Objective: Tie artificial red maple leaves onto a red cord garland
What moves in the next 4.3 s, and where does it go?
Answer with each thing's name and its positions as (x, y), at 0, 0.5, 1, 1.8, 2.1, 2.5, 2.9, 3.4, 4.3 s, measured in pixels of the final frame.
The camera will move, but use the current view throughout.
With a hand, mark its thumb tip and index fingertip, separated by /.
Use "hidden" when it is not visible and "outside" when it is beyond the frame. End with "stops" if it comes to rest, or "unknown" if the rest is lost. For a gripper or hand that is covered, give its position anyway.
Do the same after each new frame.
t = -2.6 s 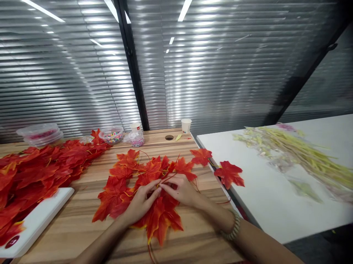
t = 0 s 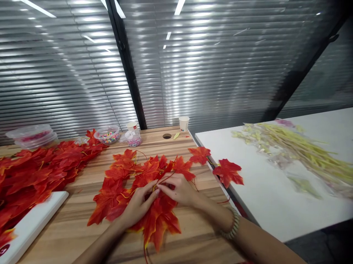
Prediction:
left hand: (159, 192)/(163, 179) (155, 187)/(159, 178) (156, 191)/(162, 184) (155, 191)/(162, 187) (153, 191)/(156, 190) (153, 191)/(156, 190) (155, 188)/(157, 189) (154, 189)/(154, 180) (154, 193)/(154, 182)
right hand: (160, 187)/(156, 187) (162, 182)/(157, 184) (162, 184)/(157, 184) (161, 192)/(150, 187) (160, 192)/(151, 188) (159, 191)/(152, 189) (161, 189)/(154, 188) (166, 180)/(161, 179) (159, 190)/(154, 191)

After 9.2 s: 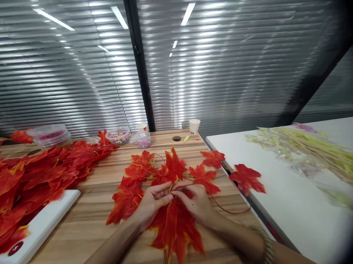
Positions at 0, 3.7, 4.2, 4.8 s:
red maple leaf garland on red cord: (172, 179) (171, 184) (169, 187) (167, 187)
right hand: (175, 190)/(172, 191) (188, 176)/(185, 161) (183, 179)/(182, 163) (184, 178)/(183, 171)

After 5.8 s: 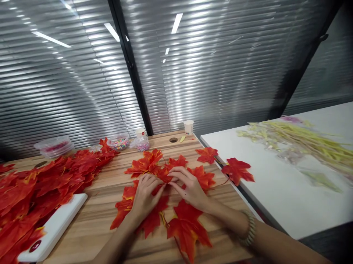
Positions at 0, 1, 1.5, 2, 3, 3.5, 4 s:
left hand: (163, 186)/(165, 185) (156, 182)/(158, 181) (155, 181)/(157, 182) (148, 173)/(148, 175) (152, 175)/(156, 172) stops

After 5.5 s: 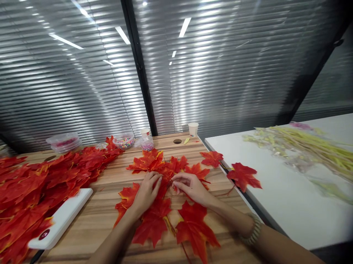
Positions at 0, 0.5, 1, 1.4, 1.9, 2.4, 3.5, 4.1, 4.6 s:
right hand: (173, 184)/(171, 182) (174, 184)/(171, 182) (173, 184)/(171, 182) (173, 184)/(171, 183) (173, 185)/(170, 184) (173, 186)/(169, 186) (173, 188)/(169, 188) (173, 190)/(168, 189) (173, 191)/(168, 191)

